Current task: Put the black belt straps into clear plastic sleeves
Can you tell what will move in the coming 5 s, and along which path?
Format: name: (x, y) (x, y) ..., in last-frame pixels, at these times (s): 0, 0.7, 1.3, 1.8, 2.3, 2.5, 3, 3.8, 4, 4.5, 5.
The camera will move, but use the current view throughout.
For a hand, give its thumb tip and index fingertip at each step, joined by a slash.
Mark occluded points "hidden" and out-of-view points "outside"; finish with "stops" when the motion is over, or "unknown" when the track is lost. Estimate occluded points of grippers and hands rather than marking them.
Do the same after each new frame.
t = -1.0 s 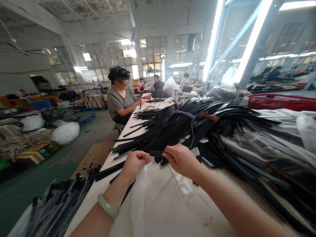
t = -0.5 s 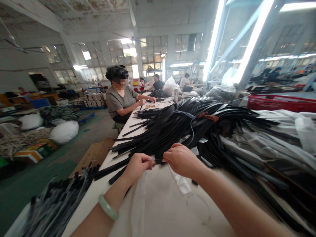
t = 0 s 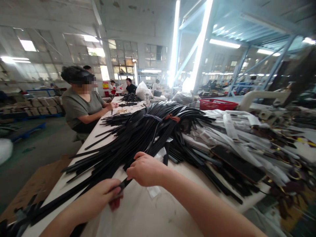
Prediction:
black belt strap: (157, 146) (147, 146) (149, 152) (143, 155) (145, 163) (138, 175) (134, 190) (124, 205) (128, 200) (127, 202) (114, 208)
clear plastic sleeve: (106, 217) (117, 196) hidden hidden hidden (130, 196) (121, 216) outside outside outside (104, 231)
left hand: (125, 190)/(121, 202) (129, 178)/(123, 191) unknown
right hand: (132, 178)/(134, 180) (138, 157)/(142, 157) (133, 169)/(142, 166) (131, 161)/(142, 166) (137, 152)/(150, 158) (131, 161)/(144, 165) (140, 150)/(152, 156) (137, 156)/(148, 163) (142, 150)/(152, 157) (141, 152)/(153, 157) (134, 151)/(134, 159)

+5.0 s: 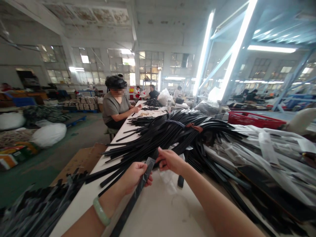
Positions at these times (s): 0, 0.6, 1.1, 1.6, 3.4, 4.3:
clear plastic sleeve: hidden hidden hidden hidden (108, 231) (115, 188)
left hand: (152, 163)/(151, 173) outside (54, 181)/(47, 171) (172, 195)/(174, 187) (135, 201)/(129, 211) (139, 152)/(136, 154)
right hand: (158, 148)/(156, 156) (155, 163)/(154, 163) (162, 155)/(162, 158) (160, 159)/(155, 153) (163, 154)/(158, 151) (169, 151)/(162, 145)

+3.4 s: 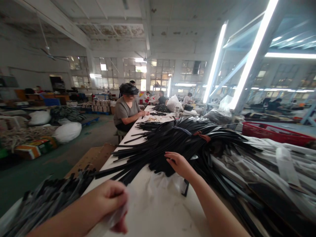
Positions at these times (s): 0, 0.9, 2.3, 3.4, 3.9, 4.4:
black belt strap: hidden (188, 147) (195, 163) (193, 157) (173, 169) (146, 194)
clear plastic sleeve: (115, 217) (122, 184) (125, 198) (129, 184) (117, 211) (111, 226)
left hand: (138, 196)/(132, 205) (145, 154)/(142, 156) (146, 161)/(148, 152) (142, 157)/(145, 158) (122, 213)/(124, 216) (123, 211)/(117, 225)
right hand: (168, 159)/(163, 155) (174, 157)/(167, 150) (164, 162)/(165, 166) (162, 161)/(165, 165) (137, 207)/(142, 205) (137, 205)/(144, 201)

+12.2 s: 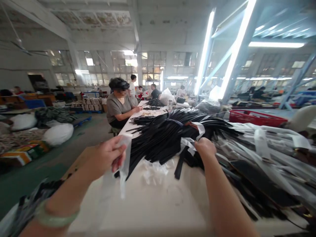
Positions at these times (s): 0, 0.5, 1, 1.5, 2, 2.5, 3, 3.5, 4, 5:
black belt strap: hidden hidden hidden hidden hidden hidden hidden (155, 150) (174, 143) (183, 145)
clear plastic sleeve: (116, 168) (149, 167) (148, 167) (141, 176) (142, 180) (143, 176) (132, 172) (121, 185) (118, 185) (119, 192)
crumpled translucent plastic sleeve: (193, 140) (186, 148) stops
left hand: (128, 146)/(131, 141) (157, 165)/(155, 149) (144, 146)/(148, 154) (144, 152)/(142, 153) (138, 151)/(138, 150) (143, 154)/(143, 154) (131, 142)/(128, 143) (136, 150)/(129, 151) (134, 149)/(134, 150) (139, 158)/(141, 159)
right hand: (195, 143)/(198, 143) (161, 138)/(148, 149) (147, 150)/(144, 149) (137, 160)/(137, 166) (140, 156)/(139, 161) (139, 160)/(139, 166) (142, 160)/(138, 157) (137, 170)/(136, 168) (153, 150)/(155, 154) (156, 154)/(158, 157)

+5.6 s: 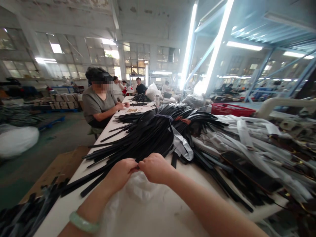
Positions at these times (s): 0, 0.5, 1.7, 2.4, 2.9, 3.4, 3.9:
black belt strap: (167, 151) (151, 154) (148, 161) (141, 173) (140, 177) (124, 201) outside
clear plastic sleeve: (115, 204) (117, 195) (113, 234) (115, 229) (125, 220) (115, 226) outside
left hand: (137, 169)/(137, 174) (143, 171)/(141, 180) (144, 169)/(150, 183) (143, 168)/(149, 183) (144, 169)/(148, 182) (139, 162)/(143, 172) (141, 165)/(144, 176)
right hand: (144, 170)/(144, 170) (148, 157)/(150, 159) (147, 149)/(149, 155) (148, 144)/(142, 147) (151, 142)/(146, 141) (141, 156)/(141, 160) (137, 164)/(140, 169)

